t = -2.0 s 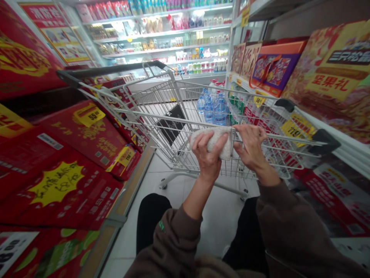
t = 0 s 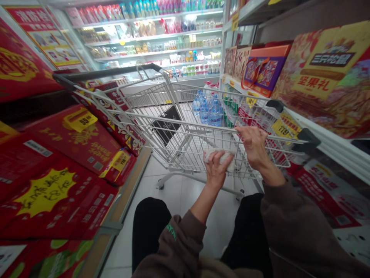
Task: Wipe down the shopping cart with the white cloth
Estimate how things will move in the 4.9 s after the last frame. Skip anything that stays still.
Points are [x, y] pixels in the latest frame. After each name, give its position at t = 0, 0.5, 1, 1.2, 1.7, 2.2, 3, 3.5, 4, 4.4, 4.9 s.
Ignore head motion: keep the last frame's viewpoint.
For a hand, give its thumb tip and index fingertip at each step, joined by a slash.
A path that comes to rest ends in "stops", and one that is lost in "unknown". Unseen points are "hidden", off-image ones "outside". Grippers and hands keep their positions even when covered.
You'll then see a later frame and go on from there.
white cloth: [220, 159] [223, 152] [222, 158] [225, 148] [225, 160] [231, 162] [233, 163] [241, 154] [239, 164] [247, 158] [247, 163]
metal wire shopping cart: [195, 125] [196, 126] [196, 126] [194, 125] [196, 124] [196, 125] [197, 124] [198, 124] [202, 125] [204, 126] [205, 125]
left hand: [223, 161]/[232, 156] [228, 155]/[237, 149] [225, 160]/[234, 152] [228, 153]/[238, 143] [228, 164]/[238, 156] [237, 166]/[245, 161] [238, 167]/[246, 162] [245, 159]/[256, 151] [242, 168]/[252, 161] [254, 161]/[263, 155] [252, 166]/[263, 160]
right hand: [247, 140]/[231, 129] [249, 134]/[231, 131] [251, 134]/[238, 130] [264, 135]/[249, 133] [258, 139]/[245, 131] [252, 142]/[244, 134] [264, 141]/[242, 133] [276, 143]/[259, 134] [274, 143]/[256, 133] [278, 145]/[257, 133] [300, 146]/[270, 134]

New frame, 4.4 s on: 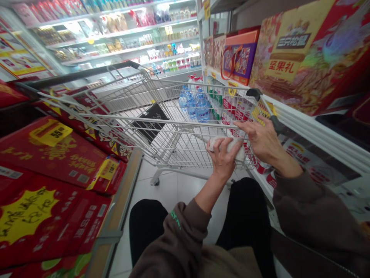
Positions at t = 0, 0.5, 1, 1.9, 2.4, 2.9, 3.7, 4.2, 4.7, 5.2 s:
white cloth: [227, 148] [229, 152] [239, 155] [247, 149] [232, 159] [215, 157] [203, 155] [220, 160] [175, 158] [190, 160]
left hand: [233, 150]/[240, 143] [233, 154]/[242, 147] [247, 155]/[253, 152] [256, 156]/[265, 149] [239, 162]/[244, 158] [216, 163]/[224, 151] [205, 161]/[208, 147] [222, 163]/[230, 156] [179, 163]/[180, 151] [191, 163]/[199, 153]
right hand: [247, 132]/[230, 123] [266, 130]/[243, 122] [276, 131]/[244, 124] [269, 133]/[243, 126] [263, 138]/[245, 124] [239, 157]/[236, 142] [242, 155]/[233, 150] [242, 156]/[234, 150] [235, 157]/[230, 155] [232, 158]/[231, 158]

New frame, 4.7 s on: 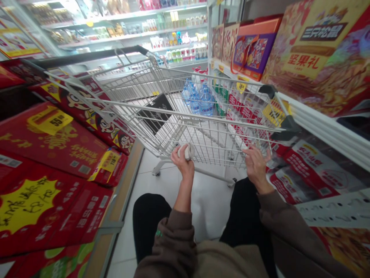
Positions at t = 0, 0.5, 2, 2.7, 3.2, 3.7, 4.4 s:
white cloth: [183, 153] [199, 156] [183, 156] [166, 148] [178, 155] [183, 147] [167, 149]
left hand: [186, 159]/[187, 146] [199, 160]/[209, 149] [186, 161]/[186, 146] [168, 155]/[171, 140] [179, 162]/[186, 152] [184, 151]/[191, 139] [171, 151]/[176, 144]
right hand: [247, 156]/[241, 153] [244, 157]/[242, 157] [248, 158]/[249, 153] [207, 152]/[206, 140] [204, 150]/[203, 145] [203, 152]/[203, 147] [203, 153]/[203, 147]

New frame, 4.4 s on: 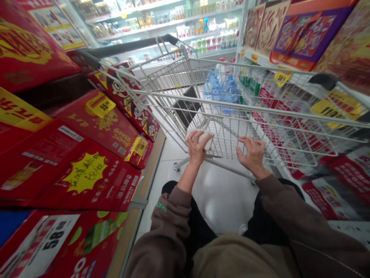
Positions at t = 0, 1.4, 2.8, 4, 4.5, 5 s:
white cloth: [199, 139] [183, 135] [174, 130] [158, 127] [166, 134] [180, 141]
metal wire shopping cart: [215, 107] [211, 107] [208, 106] stops
left hand: [203, 142]/[209, 135] [186, 138]/[189, 128] [178, 132]/[178, 123] [163, 124]/[162, 118] [169, 139]/[169, 127] [182, 146]/[178, 135]
right hand: [237, 147]/[238, 141] [212, 143]/[216, 126] [203, 142]/[202, 135] [203, 144]/[202, 136] [202, 145]/[202, 137] [201, 147]/[201, 138]

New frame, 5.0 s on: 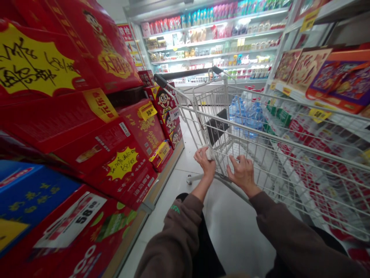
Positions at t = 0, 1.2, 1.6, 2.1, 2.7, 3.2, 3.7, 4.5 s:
white cloth: [207, 154] [212, 163] [212, 167] [216, 176] [211, 171] [207, 165] [200, 158] [199, 148]
metal wire shopping cart: [240, 130] [244, 133] [243, 137] [243, 138] [244, 137] [242, 132] [239, 133] [241, 130]
left hand: [208, 160]/[206, 148] [215, 170]/[213, 158] [214, 170]/[210, 160] [218, 181]/[217, 169] [217, 173]/[217, 168] [212, 169]/[212, 164] [208, 165]/[207, 161] [200, 153]/[204, 148]
right hand: [228, 165]/[229, 156] [232, 167]/[230, 158] [234, 172]/[232, 162] [238, 178]/[234, 165] [230, 182]/[227, 170] [218, 171]/[214, 157] [220, 170]/[217, 155] [218, 164]/[215, 154]

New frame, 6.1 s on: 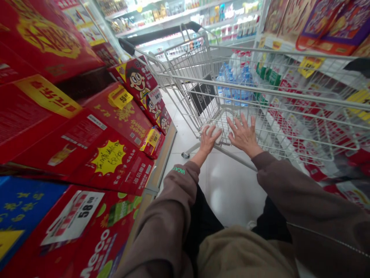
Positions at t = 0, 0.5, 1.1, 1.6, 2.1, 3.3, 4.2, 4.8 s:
white cloth: [212, 133] [215, 137] [217, 139] [218, 137] [229, 136] [247, 133] [261, 130] [266, 132]
metal wire shopping cart: [230, 94] [231, 96] [231, 97] [233, 96] [234, 95] [240, 90] [243, 88] [243, 87]
left hand: [213, 137]/[220, 133] [218, 138]/[223, 135] [217, 140]/[223, 136] [219, 141]/[224, 135] [229, 137]/[237, 133] [245, 136]/[256, 133] [258, 133]/[271, 127] [264, 136]/[276, 130]
right hand: [232, 134]/[228, 119] [233, 135]/[229, 122] [236, 131]/[230, 123] [256, 132]/[255, 114] [261, 133]/[253, 119] [281, 130]/[282, 113] [299, 126]/[298, 108] [298, 135]/[295, 122]

